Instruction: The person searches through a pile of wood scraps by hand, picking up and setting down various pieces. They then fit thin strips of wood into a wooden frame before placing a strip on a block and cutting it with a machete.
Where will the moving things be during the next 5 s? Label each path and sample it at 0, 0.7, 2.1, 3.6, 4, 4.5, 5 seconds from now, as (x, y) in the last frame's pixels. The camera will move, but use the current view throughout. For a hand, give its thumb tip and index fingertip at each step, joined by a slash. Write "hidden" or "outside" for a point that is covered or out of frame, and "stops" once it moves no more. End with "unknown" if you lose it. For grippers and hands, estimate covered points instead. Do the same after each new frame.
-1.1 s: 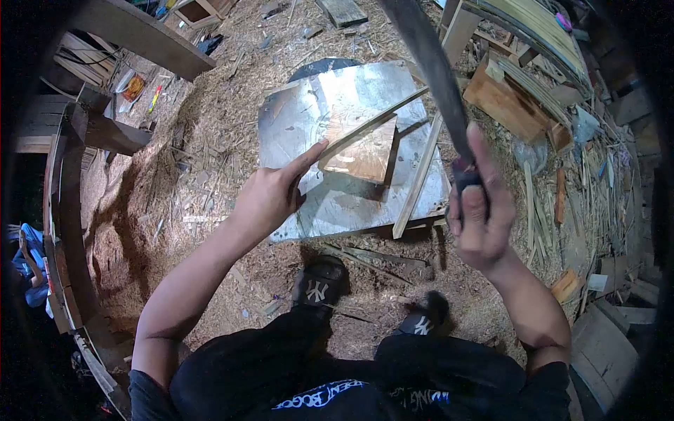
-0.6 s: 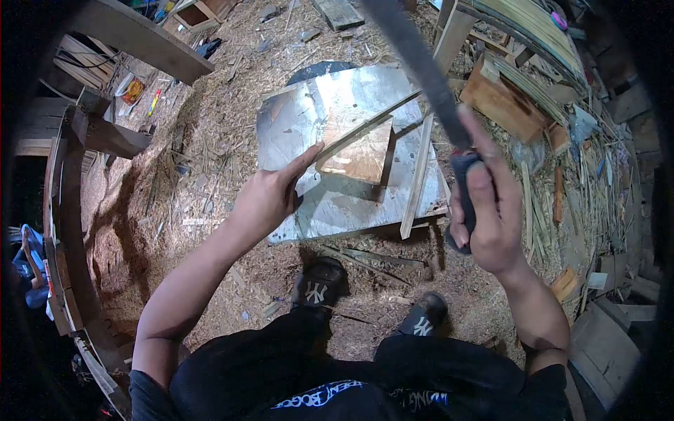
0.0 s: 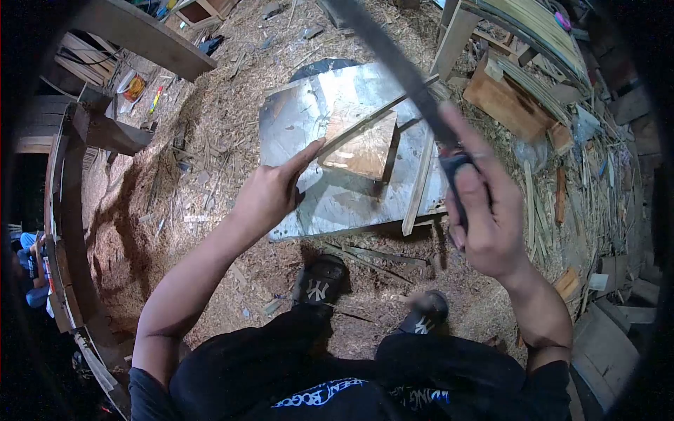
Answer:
machete with black handle: (419, 95) (429, 126) (388, 132) (392, 141) (471, 105) (462, 113) (412, 115)
thin wooden strip: (372, 117) (374, 117) (368, 116) (383, 146) (382, 141) (378, 141) (377, 139)
left hand: (293, 187)/(319, 135) (295, 187)/(319, 138) (291, 189)/(315, 135) (326, 183)/(304, 216) (323, 184)/(301, 217) stops
right hand: (452, 165)/(434, 121) (446, 186)/(446, 137) (430, 185)/(420, 147) (425, 201)/(436, 208) (465, 191)/(452, 196) (468, 188)/(456, 200) (441, 181)/(440, 211)

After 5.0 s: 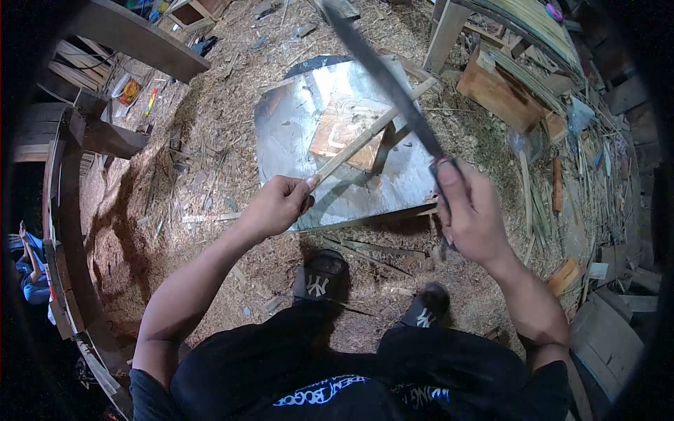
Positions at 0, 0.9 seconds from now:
machete with black handle: (405, 105) (382, 126)
left hand: (315, 176)/(299, 211) (306, 183)/(293, 190)
right hand: (436, 168)/(437, 199) (422, 182)/(428, 196)

